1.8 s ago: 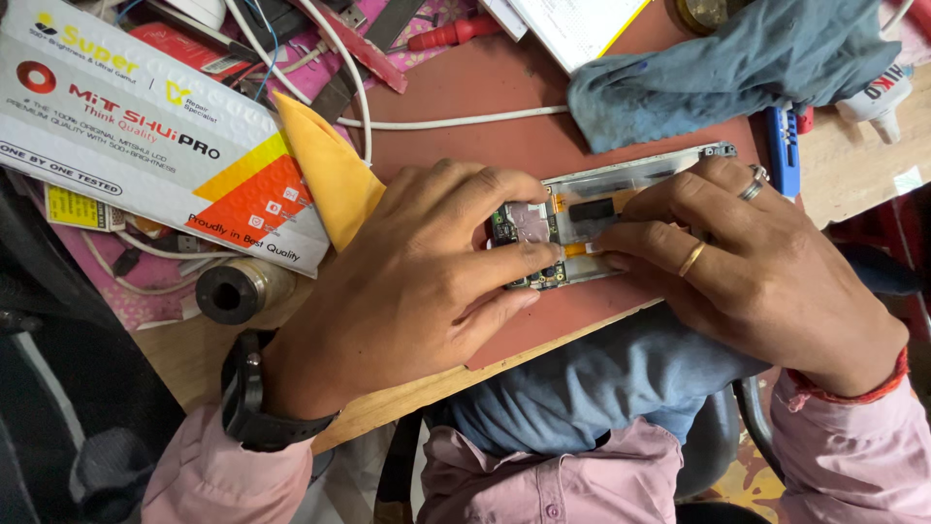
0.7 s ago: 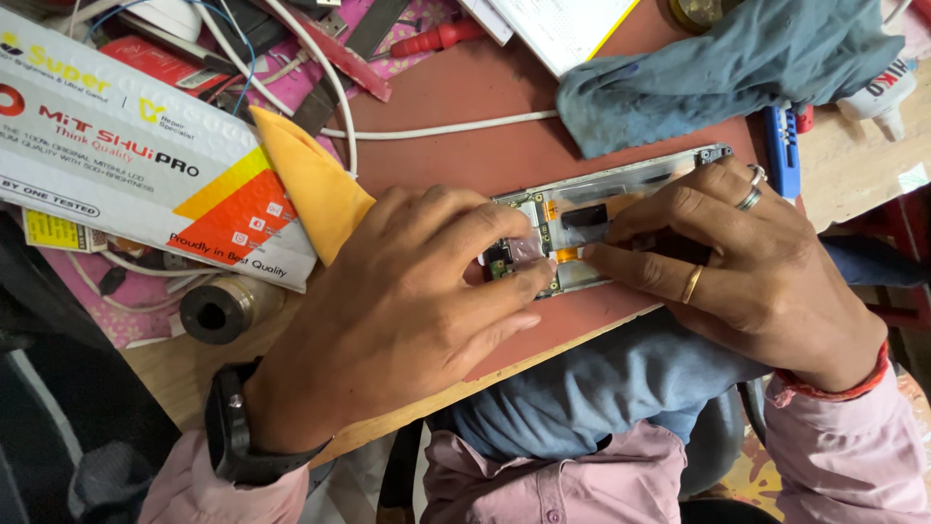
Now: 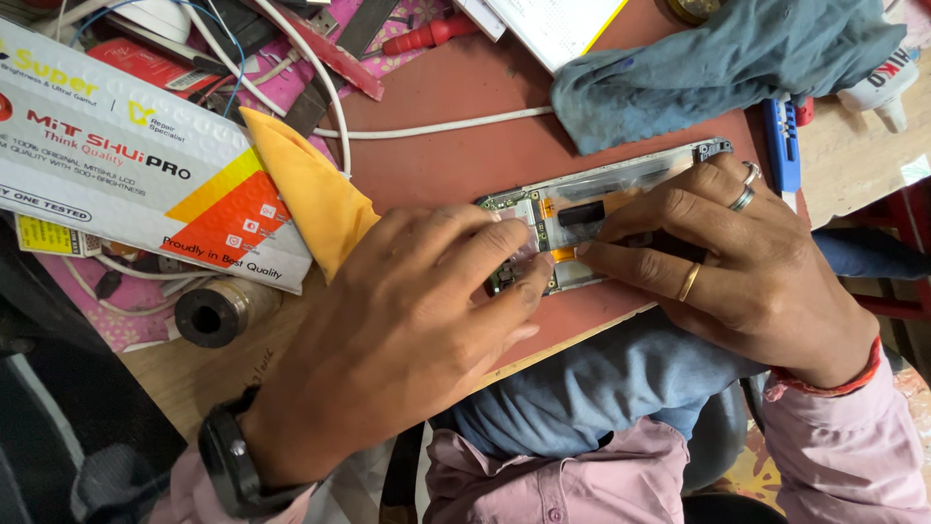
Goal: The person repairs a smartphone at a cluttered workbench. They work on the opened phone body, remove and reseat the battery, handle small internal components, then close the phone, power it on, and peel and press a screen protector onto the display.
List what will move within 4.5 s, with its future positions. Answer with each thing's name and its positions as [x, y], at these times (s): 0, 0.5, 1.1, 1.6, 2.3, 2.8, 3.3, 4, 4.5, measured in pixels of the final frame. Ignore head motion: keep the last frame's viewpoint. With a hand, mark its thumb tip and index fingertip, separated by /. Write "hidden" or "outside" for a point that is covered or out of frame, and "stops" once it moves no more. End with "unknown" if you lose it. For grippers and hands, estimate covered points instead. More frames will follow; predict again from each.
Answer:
opened smartphone body: [602, 218] [604, 219] [603, 224] [605, 227] [609, 232] [619, 229] [626, 230] [636, 231] [630, 226]
left hand: [528, 328]/[536, 267] [525, 335]/[542, 270] [525, 316]/[532, 263] [511, 321]/[534, 270] [543, 329]/[541, 243] [580, 333]/[592, 295] [589, 336]/[622, 255] [612, 340]/[627, 217] [612, 340]/[630, 211]
right hand: [626, 288]/[585, 254] [624, 281]/[584, 247] [616, 285]/[590, 258] [626, 258]/[610, 241] [711, 271]/[713, 246] [714, 259]/[708, 217] [682, 230]/[675, 178] [734, 250]/[741, 231] [724, 282]/[698, 236]

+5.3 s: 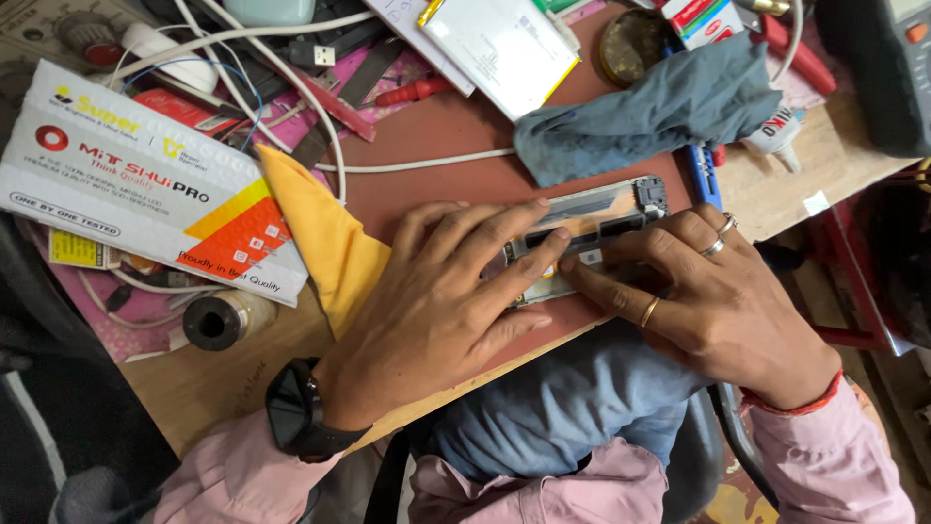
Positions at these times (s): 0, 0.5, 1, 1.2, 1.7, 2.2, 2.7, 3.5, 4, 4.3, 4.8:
opened smartphone body: [570, 245] [560, 242] [561, 241] [559, 241] [555, 240] [553, 244] [551, 244] [564, 238] [563, 239] [565, 242] [585, 231]
left hand: [542, 324]/[563, 229] [527, 319]/[550, 235] [531, 332]/[544, 285] [533, 334]/[543, 284] [506, 333]/[496, 307] [504, 321]/[501, 292] [491, 293]/[495, 278] [523, 328]/[521, 284] [518, 323]/[516, 276] [533, 311]/[556, 253] [567, 280]/[563, 259]
right hand: [629, 315]/[576, 272] [620, 301]/[557, 274] [614, 298]/[556, 271] [617, 297]/[556, 268] [628, 289]/[549, 268] [631, 283]/[544, 273] [624, 270]/[523, 269] [664, 265]/[609, 248] [652, 288]/[642, 288] [660, 278]/[622, 258] [645, 263]/[614, 242]

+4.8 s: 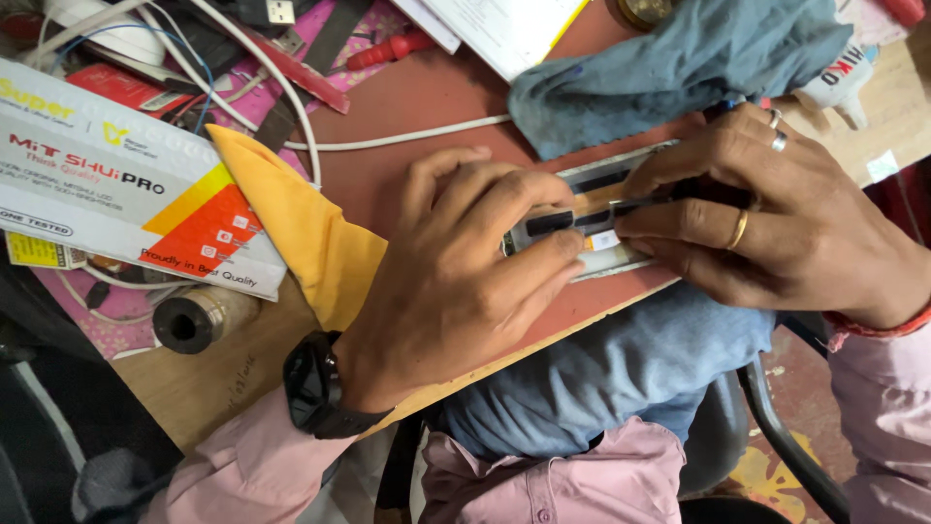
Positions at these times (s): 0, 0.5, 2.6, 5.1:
opened smartphone body: [594, 213] [616, 217] [607, 199] [550, 238]
left hand: [571, 271]/[567, 249] [586, 248]/[583, 239] [572, 211]/[567, 208] unknown
right hand: [665, 247]/[628, 225] [652, 250]/[646, 222] [655, 248]/[662, 139] [634, 280]/[627, 187]

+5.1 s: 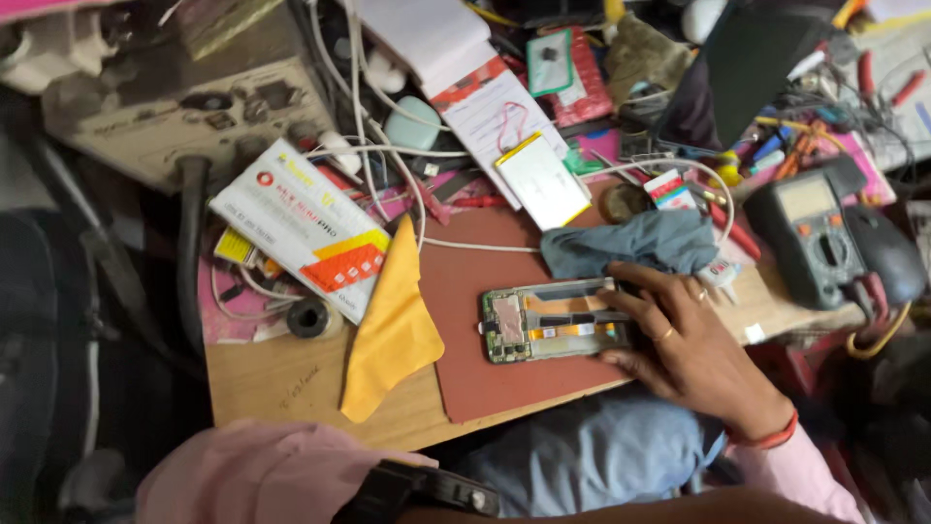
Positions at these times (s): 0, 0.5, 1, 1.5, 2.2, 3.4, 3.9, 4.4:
opened smartphone body: [557, 319] [555, 319] [556, 319] [569, 313] [561, 312] [535, 316] stops
right hand: [606, 359]/[606, 292] [603, 357]/[605, 289] [618, 340]/[622, 278] [623, 356]/[609, 316] [639, 360]/[570, 331] [562, 386]/[523, 331] [566, 401]/[524, 328] [561, 395]/[522, 327]

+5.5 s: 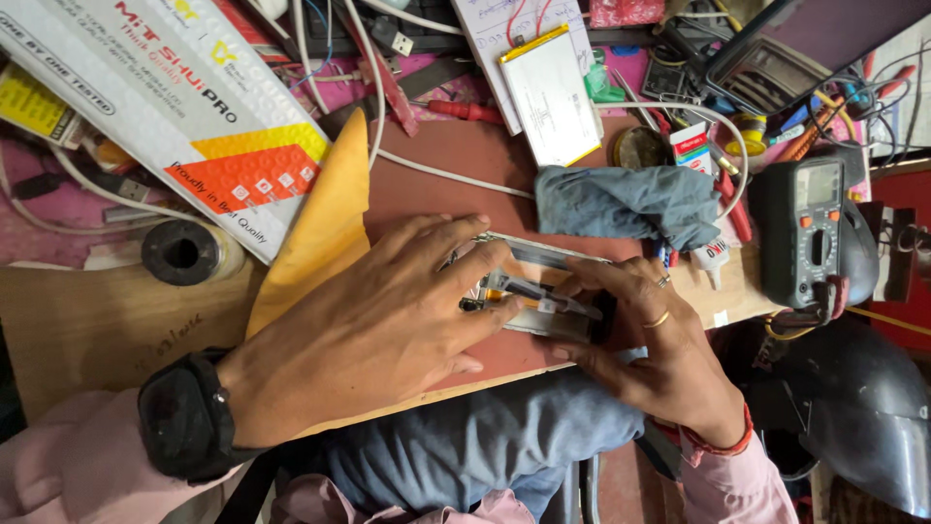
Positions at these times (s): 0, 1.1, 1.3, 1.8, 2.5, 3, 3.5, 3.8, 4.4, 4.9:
blue-grey cloth: [628, 204] [628, 204] [628, 204] [628, 204] [628, 204] [628, 204] [628, 204] [628, 204] [731, 204] [772, 202]
left hand: [482, 373]/[512, 300] [476, 329]/[467, 302] [485, 332]/[488, 294] [475, 322]/[492, 297] [467, 336]/[490, 323] [468, 335]/[501, 319] [469, 326]/[494, 314] [470, 326]/[494, 309] [475, 332]/[492, 308] [472, 338]/[487, 310]
right hand: [565, 350]/[578, 263] [558, 352]/[543, 299] [560, 352]/[544, 288] [564, 361]/[551, 335] [573, 322]/[571, 292] [563, 304]/[557, 275] [578, 335]/[571, 290] [579, 336]/[575, 306] [780, 207]/[781, 172] [536, 175]/[576, 78]

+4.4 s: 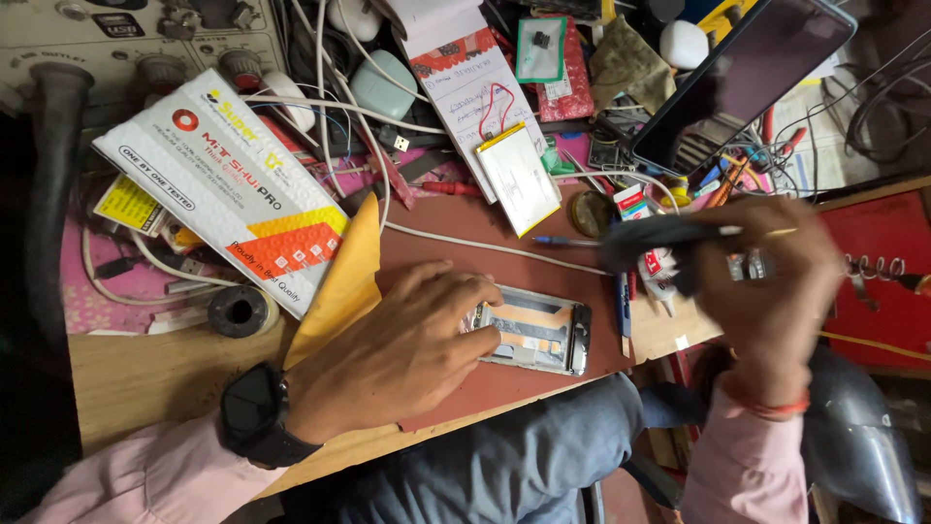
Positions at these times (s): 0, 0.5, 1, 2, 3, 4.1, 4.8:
opened smartphone body: [521, 329] [519, 331] [516, 330] [524, 326] [506, 325] stops
blue-grey cloth: [666, 245] [696, 240] stops
white phone battery with yellow edges: [518, 180] [516, 179] [603, 183] [617, 295] [527, 331] [520, 332] [516, 326]
left hand: [474, 361]/[486, 340] [472, 366]/[483, 342] [471, 365]/[482, 348] [501, 354]/[508, 297] [450, 368]/[489, 286] [456, 360]/[493, 281] [456, 362]/[487, 283]
right hand: [696, 244]/[690, 218] [511, 232]/[533, 162] [619, 191]/[620, 173] [652, 294]/[656, 273] [549, 319]/[550, 293] [551, 334]/[540, 300] [547, 367]/[491, 323]

